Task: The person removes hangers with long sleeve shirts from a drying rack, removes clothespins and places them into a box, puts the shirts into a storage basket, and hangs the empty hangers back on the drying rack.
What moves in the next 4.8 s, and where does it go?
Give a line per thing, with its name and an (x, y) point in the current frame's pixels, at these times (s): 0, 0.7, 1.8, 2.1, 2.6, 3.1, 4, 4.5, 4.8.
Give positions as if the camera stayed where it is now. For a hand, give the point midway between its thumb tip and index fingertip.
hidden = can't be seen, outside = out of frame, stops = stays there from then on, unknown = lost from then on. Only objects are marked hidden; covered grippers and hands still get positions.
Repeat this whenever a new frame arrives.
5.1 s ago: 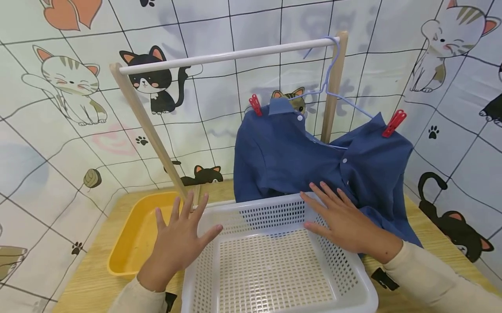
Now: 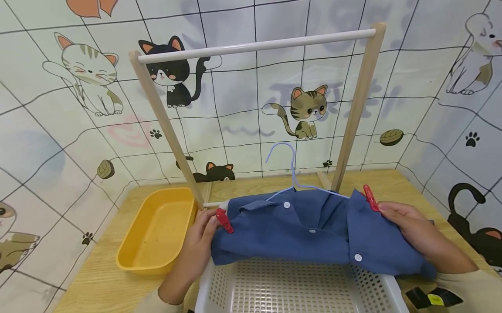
light blue wire hanger: (295, 186) (288, 193) stops
red clothespin: (224, 220) (221, 229) (221, 233) (220, 234) (214, 230) (186, 210) (168, 234) (172, 244) (173, 245)
left hand: (224, 215) (224, 223) (228, 226) (226, 224) (217, 219) (194, 206) (179, 241) (178, 249) (179, 250)

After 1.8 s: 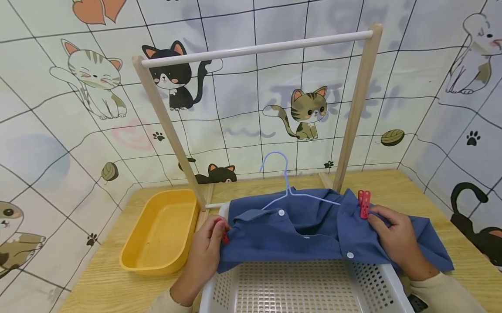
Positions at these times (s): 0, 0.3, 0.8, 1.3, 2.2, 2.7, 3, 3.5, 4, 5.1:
red clothespin: (223, 232) (221, 233) (216, 230) (188, 210) (170, 234) (174, 244) (176, 245) (172, 255) stops
left hand: (230, 226) (228, 224) (218, 219) (196, 206) (181, 242) (181, 250) (182, 250) (194, 224) (245, 200) (349, 197)

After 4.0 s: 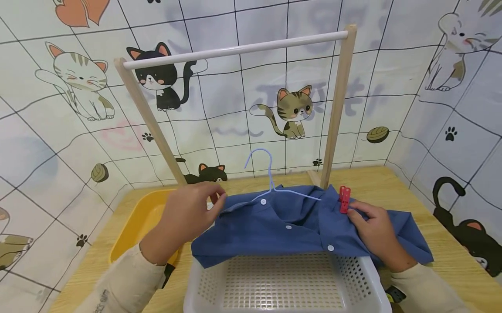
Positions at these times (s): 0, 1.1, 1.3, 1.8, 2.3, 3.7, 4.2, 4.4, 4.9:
light blue wire hanger: (272, 190) (270, 190) (271, 189) (271, 191) (272, 192) (271, 191) (263, 163) (289, 193) (272, 190)
red clothespin: (344, 200) (344, 200) (344, 200) (341, 202) (339, 201) (337, 181) (316, 162) (288, 164) (205, 174)
left hand: (228, 198) (331, 193) (342, 191) (347, 195) (345, 194) (340, 178) (325, 168) (296, 171) (213, 180)

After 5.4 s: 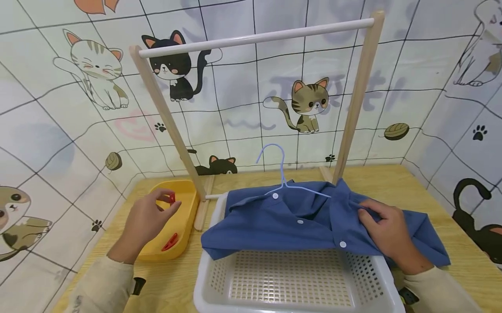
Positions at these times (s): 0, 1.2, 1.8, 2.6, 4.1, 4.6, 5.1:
light blue wire hanger: (283, 186) (283, 186) (284, 186) (285, 189) (290, 194) (293, 192) (296, 193)
red clothespin: (170, 198) (166, 240) stops
left hand: (180, 200) (177, 227) (235, 209) (245, 218) (249, 224) (242, 230) (245, 217)
right hand: (361, 209) (361, 210) (361, 210) (352, 197) (329, 203) (335, 201) (339, 202)

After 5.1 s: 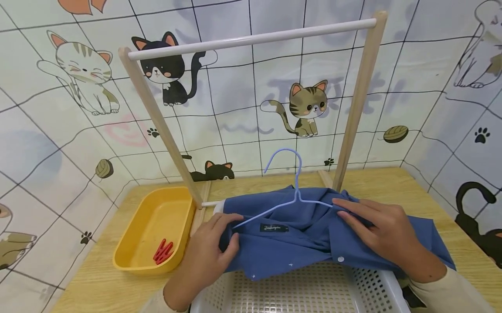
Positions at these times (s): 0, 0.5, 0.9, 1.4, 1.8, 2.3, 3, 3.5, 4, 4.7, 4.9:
light blue wire hanger: (297, 200) (301, 199) (303, 202) (306, 200) (306, 198) (308, 199) (311, 199) (311, 198) (311, 197) (314, 193) (313, 193)
left hand: (244, 226) (235, 230) (232, 235) (236, 232) (235, 228) (237, 230) (231, 231) stops
right hand: (342, 209) (346, 207) (348, 209) (351, 207) (351, 206) (346, 205) (346, 203) stops

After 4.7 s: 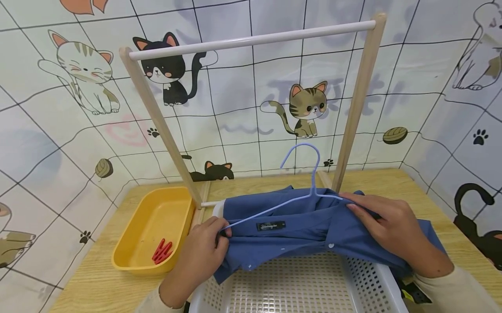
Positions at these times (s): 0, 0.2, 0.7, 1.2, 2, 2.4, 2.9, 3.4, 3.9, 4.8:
light blue wire hanger: (313, 194) (313, 194) (312, 191) (313, 189) (311, 190) (309, 189) (306, 185) (298, 183) (290, 182) (274, 179)
left hand: (229, 236) (230, 234) (232, 228) (231, 225) (230, 224) (228, 221) (222, 217) (215, 215) (210, 211) (192, 206)
right hand: (348, 202) (348, 202) (347, 201) (347, 201) (346, 201) (345, 201) (341, 202) (338, 204) (336, 205) (332, 209)

